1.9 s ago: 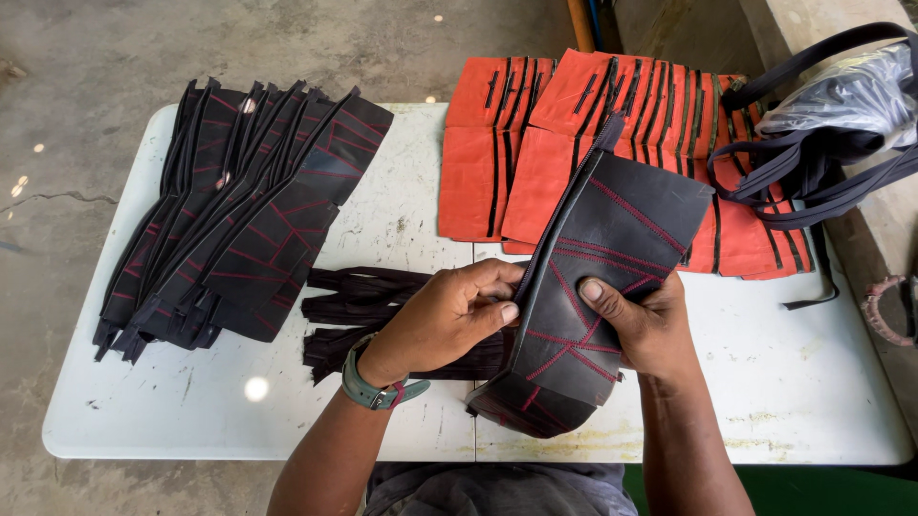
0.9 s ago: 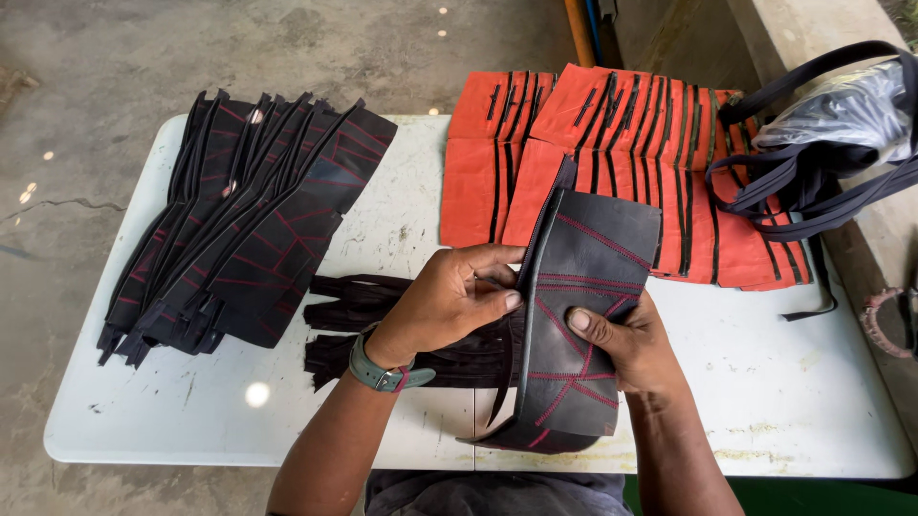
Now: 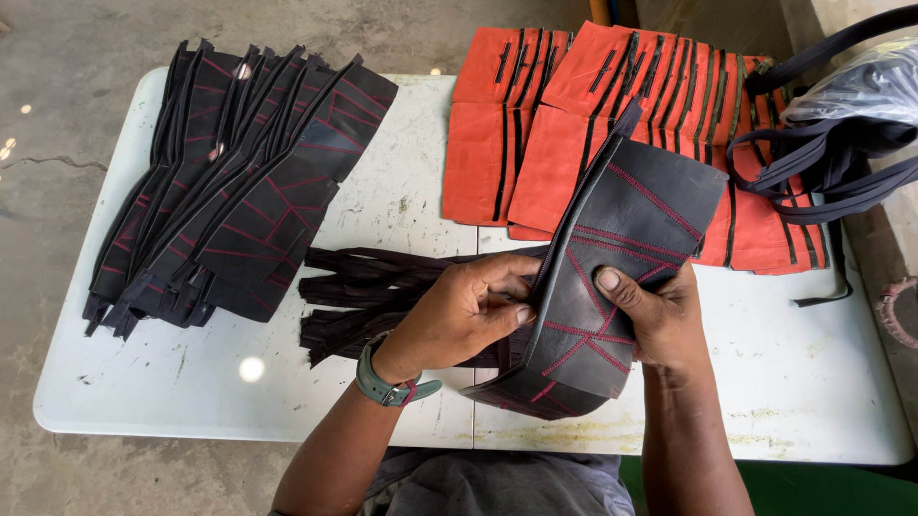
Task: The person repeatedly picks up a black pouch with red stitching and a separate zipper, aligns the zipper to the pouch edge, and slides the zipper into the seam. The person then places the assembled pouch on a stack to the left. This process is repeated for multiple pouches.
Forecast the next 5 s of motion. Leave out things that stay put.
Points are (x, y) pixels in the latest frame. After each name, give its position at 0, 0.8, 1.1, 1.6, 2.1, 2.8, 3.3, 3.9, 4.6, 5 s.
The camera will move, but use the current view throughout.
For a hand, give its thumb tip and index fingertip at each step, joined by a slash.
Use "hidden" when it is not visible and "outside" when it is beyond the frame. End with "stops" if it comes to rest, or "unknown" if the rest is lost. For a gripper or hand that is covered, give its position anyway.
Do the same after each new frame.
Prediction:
black red-stitched pouch panel with zipper: (602, 287) (576, 317) (543, 337) (529, 328) (546, 272) (564, 289) (587, 256) (595, 241) (550, 279) (503, 323)
left hand: (527, 314)/(543, 266) (543, 272)/(524, 282) (552, 199)/(535, 203) (504, 251)/(503, 259) (510, 237)/(511, 250) (492, 277)/(510, 246) (503, 297)/(524, 261) (505, 294)/(516, 259) (502, 259)/(468, 279) (473, 163)/(465, 172)
right hand: (606, 273)/(618, 234) (572, 296)/(573, 267) (543, 312)/(542, 276) (529, 291)/(538, 255) (544, 305)/(555, 243) (558, 299)/(559, 269) (571, 281)/(571, 260) (559, 277)/(558, 266) (531, 317)/(527, 307) (496, 359)/(497, 346)

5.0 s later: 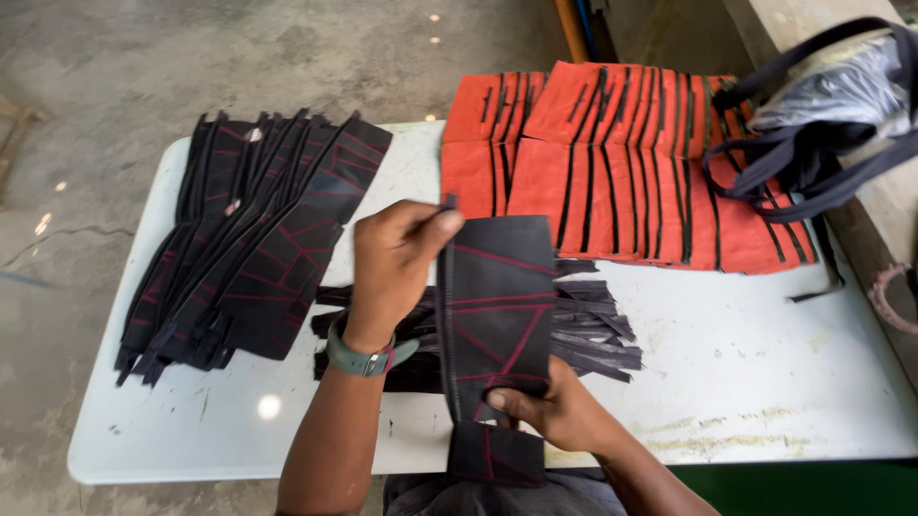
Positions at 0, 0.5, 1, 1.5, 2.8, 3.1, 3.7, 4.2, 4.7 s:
black red-stitched pouch panel with zipper: (496, 358) (512, 324) (514, 343) (527, 355) (524, 344) (527, 336) (524, 337) (522, 333) (523, 322)
left hand: (457, 213)/(451, 221) (483, 316)/(472, 345) (489, 325)/(494, 334) (488, 346)/(493, 349) (483, 370)/(495, 344) (479, 381)/(489, 353) (475, 398)/(486, 366) (470, 415)/(478, 385) (467, 444)/(470, 413)
right hand: (494, 393)/(495, 381) (527, 329)/(519, 305) (508, 370)/(516, 328) (525, 372)/(527, 326) (521, 394)/(518, 366) (523, 385)/(523, 357) (518, 383)/(520, 355) (517, 376)/(521, 348) (515, 364)/(521, 335)

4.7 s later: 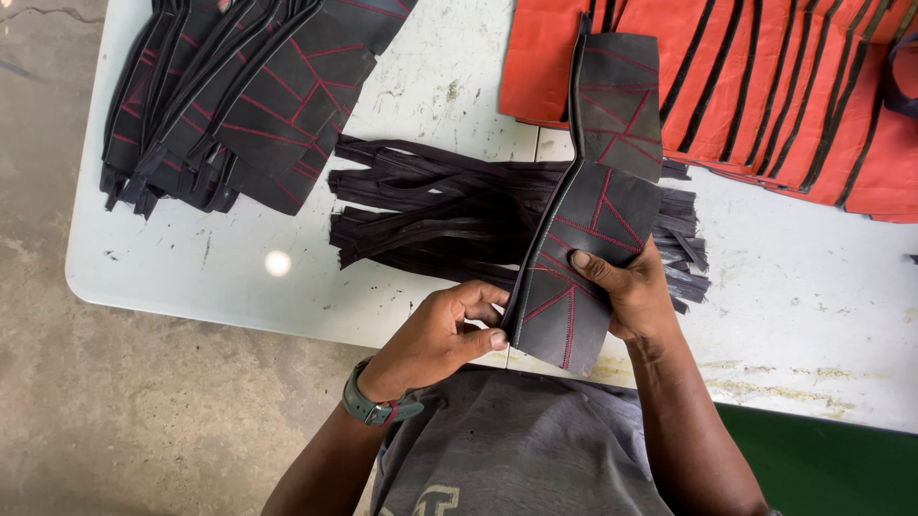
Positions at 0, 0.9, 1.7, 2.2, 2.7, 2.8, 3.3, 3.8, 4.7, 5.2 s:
black red-stitched pouch panel with zipper: (600, 201) (599, 192) (597, 187) (600, 188) (593, 186) (592, 189) (601, 220) (597, 211) (604, 195) (629, 195)
left hand: (503, 337)/(510, 300) (510, 317)/(507, 285) (550, 288)/(552, 279) (549, 288)/(547, 286) (536, 283)/(543, 283) (532, 281)/(538, 283) (531, 282)/(532, 273) (574, 212)/(560, 227) (544, 272)/(505, 300) (540, 282)/(519, 300)
right hand: (576, 253)/(589, 215) (572, 248)/(585, 206) (564, 277)/(574, 272) (675, 263)/(668, 265) (858, 266)/(889, 265) (767, 265)/(838, 214) (606, 230)/(610, 193) (600, 229)/(619, 193) (618, 201)/(639, 175) (634, 209)/(652, 180)

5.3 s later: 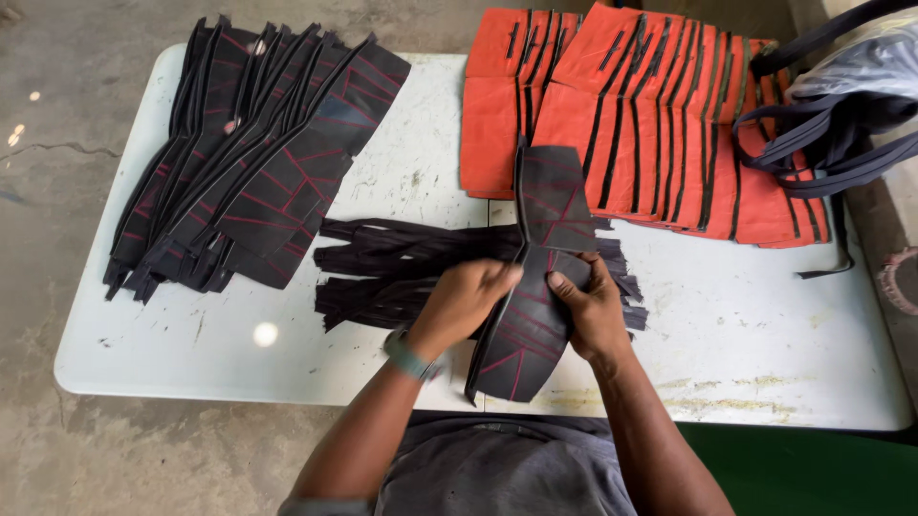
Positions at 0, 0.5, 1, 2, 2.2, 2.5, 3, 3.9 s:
black red-stitched pouch panel with zipper: (545, 265) (539, 311) (523, 317) (313, 159) stops
black zipper strip: hidden hidden hidden (471, 237) (470, 226) (445, 211) (446, 214) (497, 251)
left hand: (513, 278)/(500, 293) (555, 311)/(544, 309) (519, 332)/(499, 324) (587, 251)/(588, 247) (577, 234)/(577, 233) (568, 160)/(551, 153) (575, 193)/(544, 181) (475, 303)/(450, 294)
right hand: (554, 278)/(565, 255) (564, 286)/(591, 281) (665, 239)/(702, 267) (606, 261)/(606, 242) (608, 247)/(614, 229) (631, 168)/(606, 162) (649, 173)/(611, 167) (651, 141)/(618, 137)

